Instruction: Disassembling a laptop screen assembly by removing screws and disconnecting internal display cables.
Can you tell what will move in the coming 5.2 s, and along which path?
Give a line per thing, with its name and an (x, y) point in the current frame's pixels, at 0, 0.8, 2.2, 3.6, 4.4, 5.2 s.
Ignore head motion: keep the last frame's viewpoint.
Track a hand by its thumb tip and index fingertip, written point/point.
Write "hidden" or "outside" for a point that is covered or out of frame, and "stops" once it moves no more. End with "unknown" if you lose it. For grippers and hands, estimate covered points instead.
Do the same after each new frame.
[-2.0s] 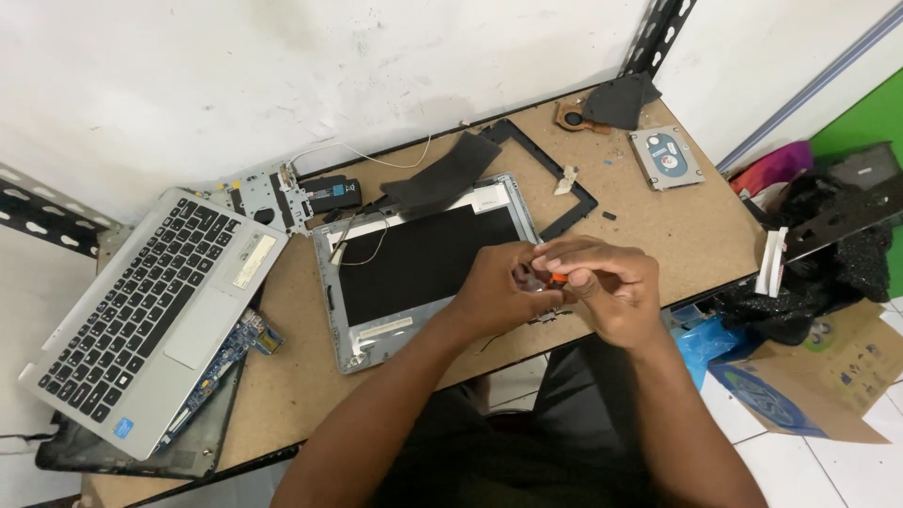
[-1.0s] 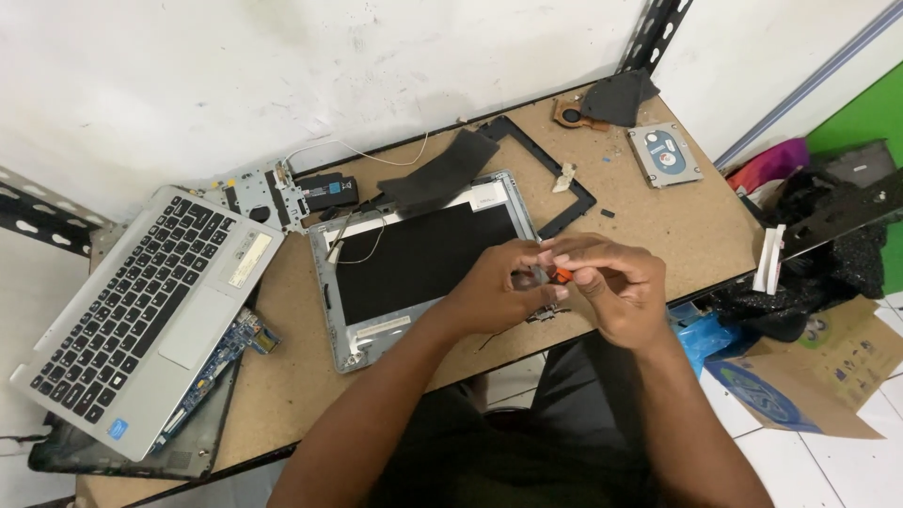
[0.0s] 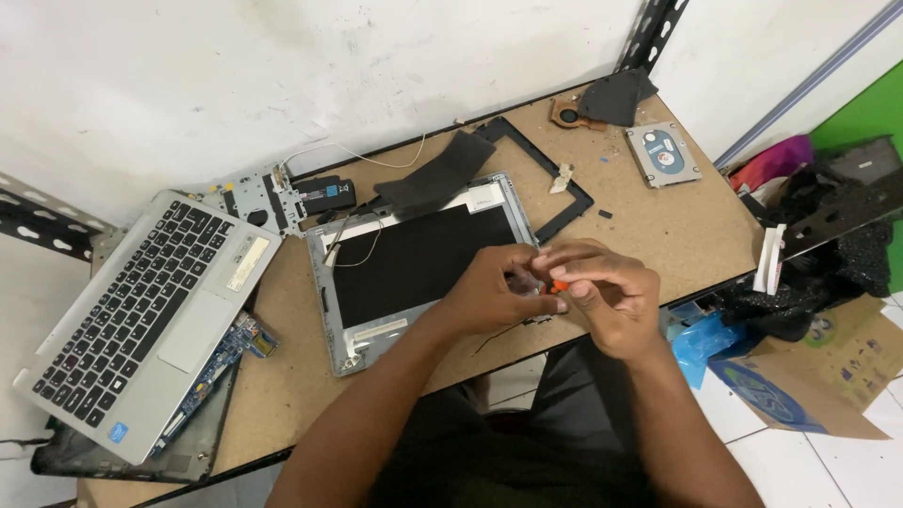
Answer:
orange and black screwdriver: (559, 285) (551, 285) (552, 281) (620, 213) (603, 201) (590, 251)
left hand: (565, 306)/(552, 286) (561, 302)/(554, 298) (562, 300)/(545, 292) (529, 279)/(534, 273) (521, 271)/(525, 268) (550, 290)/(552, 257)
right hand: (568, 280)/(552, 273) (563, 279)/(545, 275) (560, 275)/(544, 270) (644, 192)/(652, 176) (619, 177)/(629, 164) (626, 240)/(638, 215)

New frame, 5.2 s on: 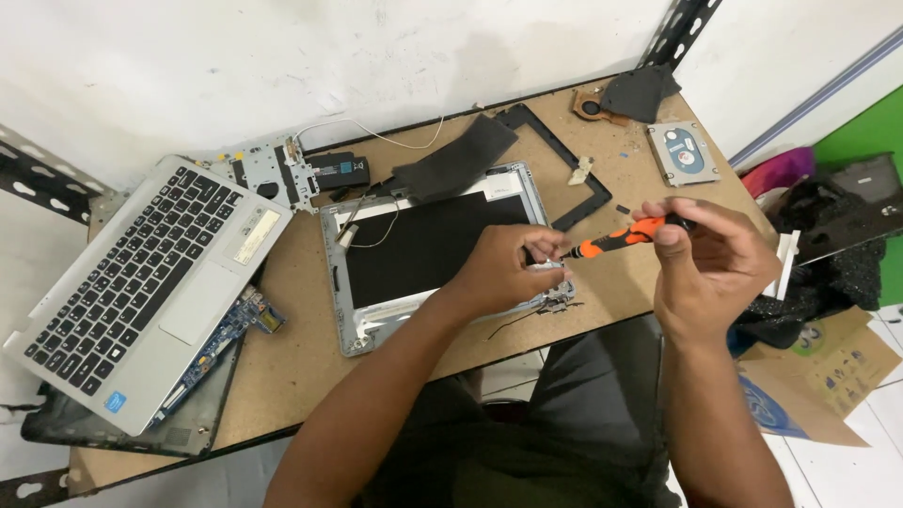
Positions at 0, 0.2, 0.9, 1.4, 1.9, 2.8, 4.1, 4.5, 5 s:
orange and black screwdriver: (624, 237) (620, 241) (651, 244) (639, 249) (629, 252) (647, 253) (596, 267) (596, 268) (584, 275)
left hand: (570, 277)/(573, 245) (571, 272)/(566, 268) (554, 236)/(563, 235) (549, 231)/(559, 234) (546, 226)/(557, 234) (565, 251)/(584, 233) (558, 290)/(581, 236) (555, 290)/(579, 241) (592, 303)/(583, 281)
right hand: (665, 227)/(676, 203) (654, 231)/(664, 211) (729, 255)/(748, 240) (705, 269)/(730, 265) (692, 277)/(717, 266) (716, 274)/(737, 267) (608, 257)/(613, 246) (612, 256)/(609, 252) (588, 266)/(590, 260)

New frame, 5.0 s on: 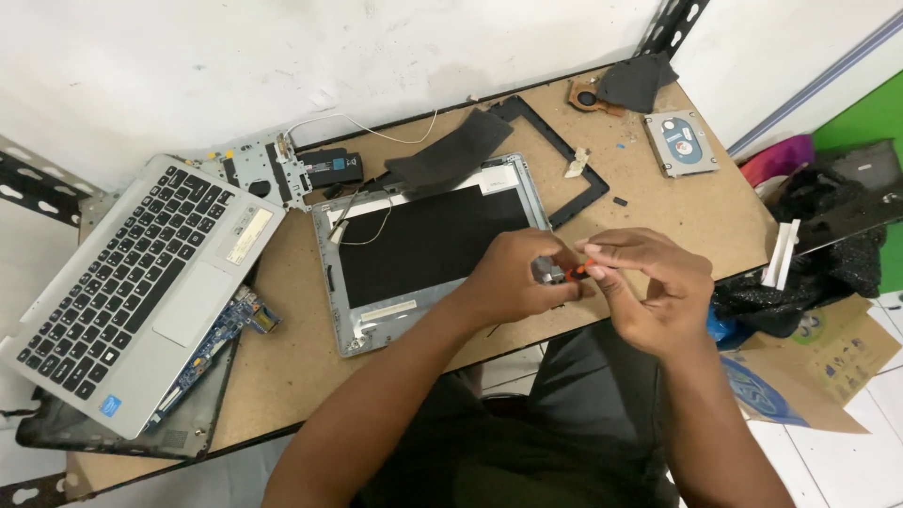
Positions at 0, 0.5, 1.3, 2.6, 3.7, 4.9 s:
left hand: (589, 296)/(581, 274) (581, 273)/(574, 261) (575, 287)/(572, 275) (581, 284)/(575, 269) (581, 289)/(567, 273) (588, 288)/(579, 259)
right hand: (585, 258)/(587, 253) (595, 241)/(613, 238) (578, 256)/(601, 262) (582, 258)/(605, 254) (572, 260)/(595, 257) (565, 251)/(588, 249)

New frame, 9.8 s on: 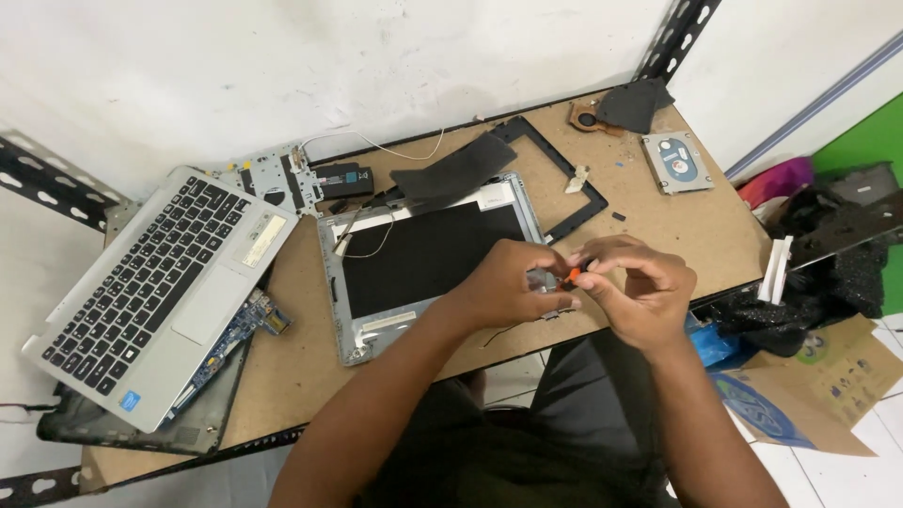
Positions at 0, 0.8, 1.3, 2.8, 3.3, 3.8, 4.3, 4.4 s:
left hand: (577, 305)/(572, 283) (571, 292)/(573, 282) (576, 294)/(580, 283) (570, 291)/(567, 285) (559, 288)/(564, 287) (576, 296)/(561, 276) (570, 293)/(558, 278) (564, 293)/(560, 280)
right hand: (571, 275)/(588, 268) (576, 263)/(594, 259) (587, 259)/(604, 262) (566, 265)/(582, 261) (560, 266)/(576, 264) (568, 270)/(576, 268) (574, 270)/(584, 270) (568, 275)/(586, 270)

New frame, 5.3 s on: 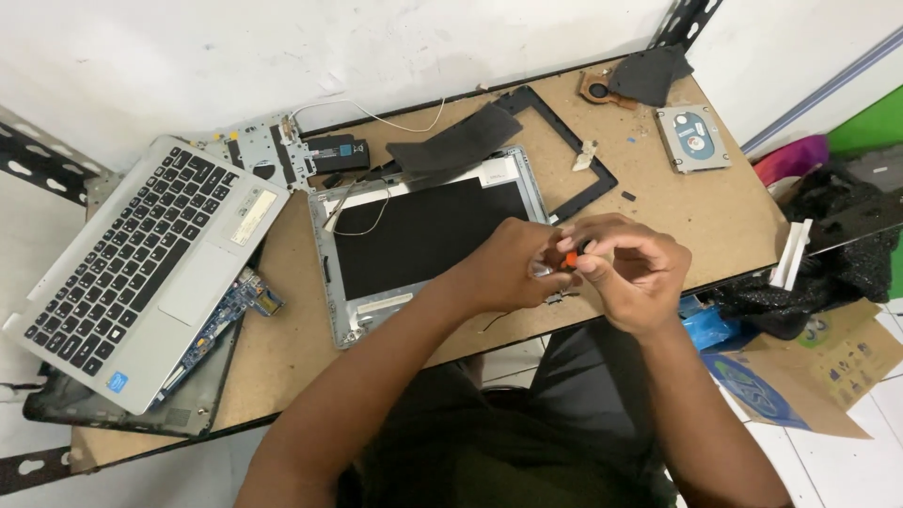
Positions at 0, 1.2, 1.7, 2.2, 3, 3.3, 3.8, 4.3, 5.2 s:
orange and black screwdriver: (571, 258) (577, 251) (621, 278) hidden hidden hidden hidden hidden hidden
laptop screen assembly with silver lid: (432, 246) (432, 246) (432, 246) (432, 246) (441, 253) (440, 248) (440, 244) (444, 255) (446, 276)
black plastic screen bezel: (547, 114) (547, 114) (547, 114) (542, 120) (571, 102) (578, 94) (586, 99) (587, 108) (600, 66)
left hand: (580, 284)/(552, 272) (573, 278)/(563, 275) (388, 298)/(367, 269) (428, 344)/(393, 276) (366, 285)/(325, 253) (357, 251)/(316, 219) (382, 206)/(343, 188) (404, 200)/(359, 184) (406, 206)/(370, 194)
right hand: (571, 257)/(585, 254) (575, 245)/(597, 242) (629, 192)/(625, 194) (560, 237)/(554, 214) (561, 233)/(566, 217) (559, 233)/(565, 218) (566, 234)/(568, 218) (566, 234)/(567, 221) (554, 194)/(556, 178)

